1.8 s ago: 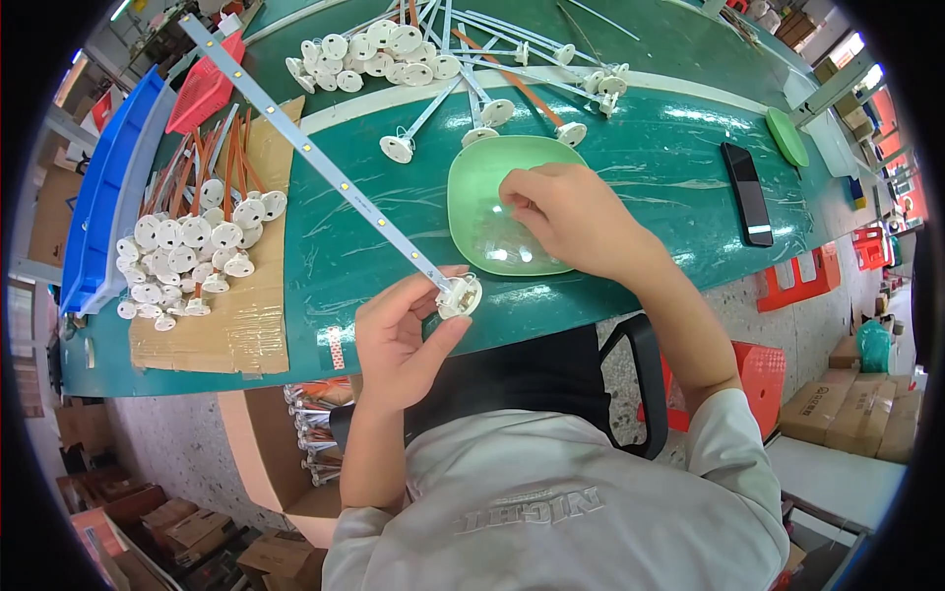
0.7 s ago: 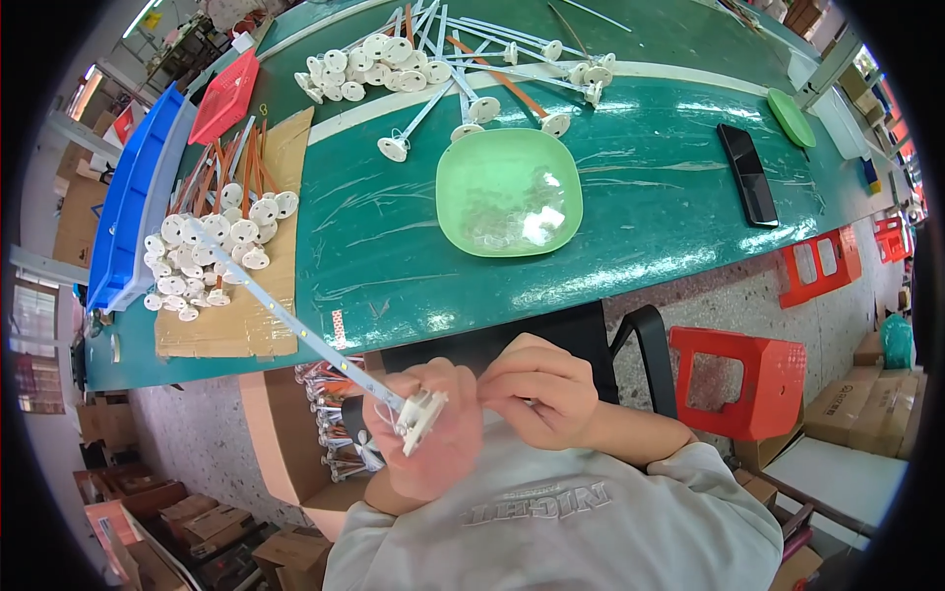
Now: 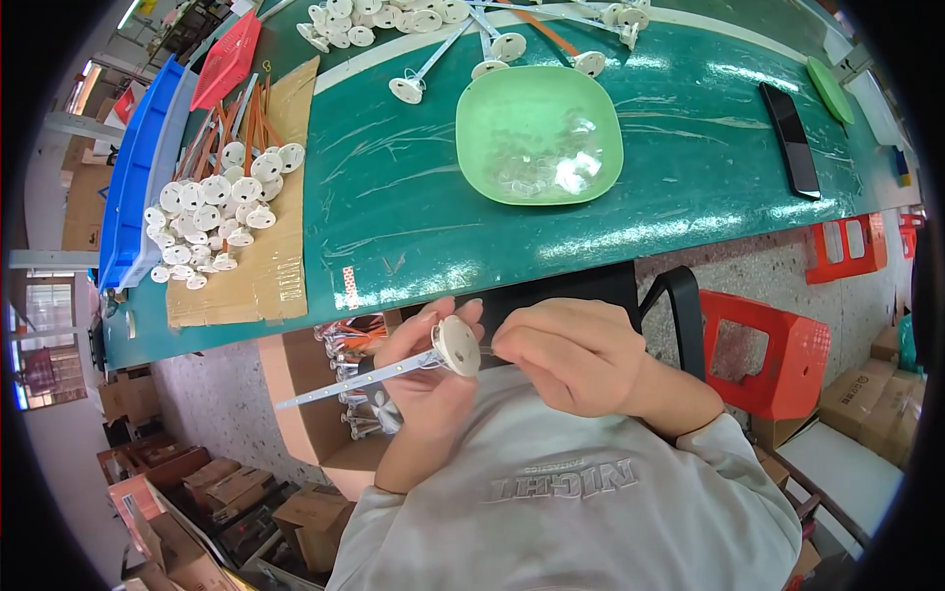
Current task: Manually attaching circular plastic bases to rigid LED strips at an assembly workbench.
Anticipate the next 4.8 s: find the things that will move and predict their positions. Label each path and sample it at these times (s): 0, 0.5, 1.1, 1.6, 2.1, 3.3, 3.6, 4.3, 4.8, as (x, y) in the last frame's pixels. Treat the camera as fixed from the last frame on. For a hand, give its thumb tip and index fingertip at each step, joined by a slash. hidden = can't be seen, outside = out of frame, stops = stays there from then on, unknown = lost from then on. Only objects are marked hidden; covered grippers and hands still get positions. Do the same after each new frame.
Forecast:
white LED strip with round base: (372, 377) (378, 376) (382, 371) (393, 365) (383, 366) (395, 349) (358, 352) (153, 186) hidden
left hand: (472, 376)/(418, 311) (484, 406)/(445, 326) (505, 413)/(478, 334) (495, 415)/(483, 342) (494, 395)/(470, 321) (457, 377)/(449, 311) (452, 363)/(433, 303) (143, 213)/(134, 220) (154, 186)/(131, 182)
right hand: (516, 337)/(512, 333) (532, 356)/(520, 349) (534, 365)/(521, 356) (528, 372)/(518, 364) (512, 363)/(510, 348) (494, 357)/(498, 346) (504, 352)/(506, 345) (722, 135)/(723, 133) (720, 124)/(711, 135)

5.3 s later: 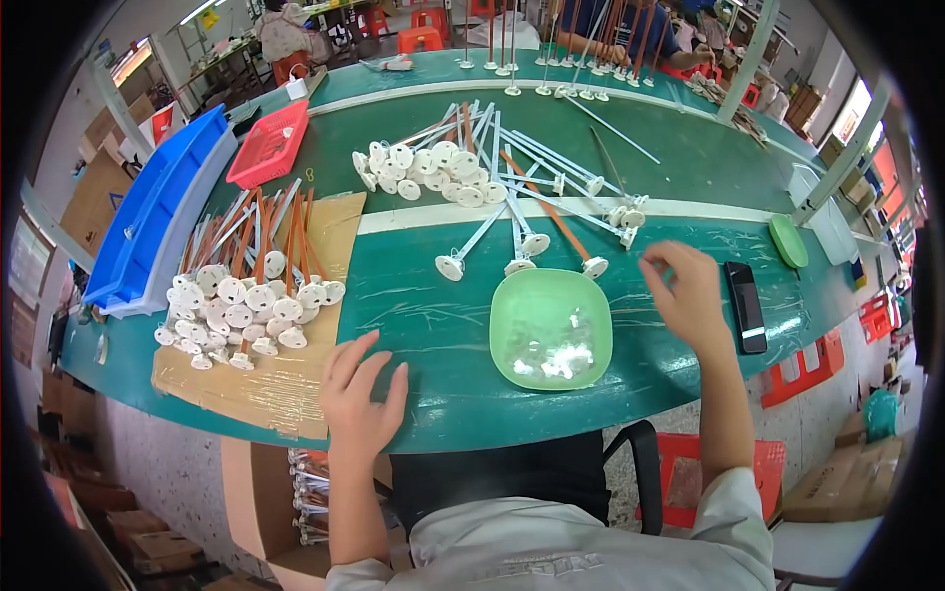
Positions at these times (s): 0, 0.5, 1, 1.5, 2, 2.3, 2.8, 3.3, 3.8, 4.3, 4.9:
white LED strip with round base: (576, 197) (601, 201) (696, 313) (494, 356) (496, 369) (493, 356) (413, 295) (402, 286) (372, 302) (380, 291) (367, 337)
left hand: (393, 369)/(386, 357) (400, 370)/(392, 363) (547, 487)/(556, 443) (527, 480)/(542, 443) (532, 499)/(541, 460) (524, 493)/(534, 455) (462, 403)/(465, 366) (471, 416)/(469, 374) (482, 415)/(461, 369) (488, 420)/(468, 388) (487, 434)/(462, 386)
right hand: (650, 271)/(650, 258) (629, 242)/(637, 238) (627, 432)/(636, 426) (558, 480)/(566, 473) (549, 482)/(562, 478) (559, 481)/(553, 475) (569, 322)/(564, 312) (551, 320)/(552, 319) (547, 322)/(545, 310) (537, 315)/(529, 307) (583, 382)/(585, 371)

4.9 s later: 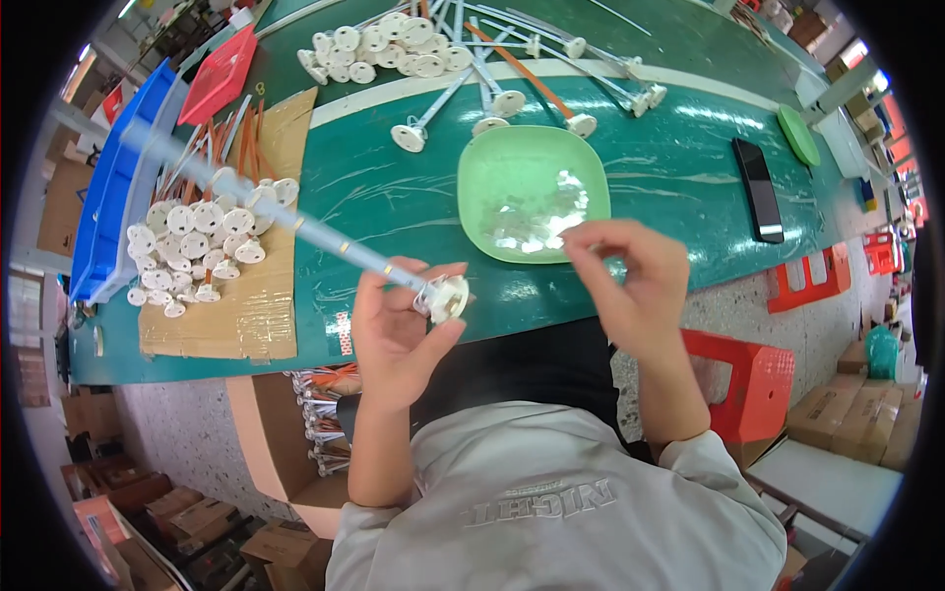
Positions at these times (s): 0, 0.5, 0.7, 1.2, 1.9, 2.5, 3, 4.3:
white LED strip with round base: (303, 226) (384, 414) (385, 422) (387, 411) (399, 413) (301, 355) (155, 191) hidden
white LED strip with round base: (589, 72) (589, 72) (589, 72) (589, 72) (589, 72) (589, 72) (589, 72) (622, 123)
left hand: (465, 324)/(428, 269) (503, 455)/(473, 370) (497, 469)/(473, 384) (497, 463)/(479, 381) (503, 475)/(489, 394) (494, 422)/(475, 352) (165, 232)/(160, 254) (394, 291)/(386, 287)
right hand: (576, 252)/(576, 238) (524, 415)/(532, 407) (518, 420)/(524, 412) (523, 422)/(521, 417) (528, 416)/(527, 419) (511, 409)/(500, 393) (564, 323)/(570, 317) (643, 137)/(648, 133)

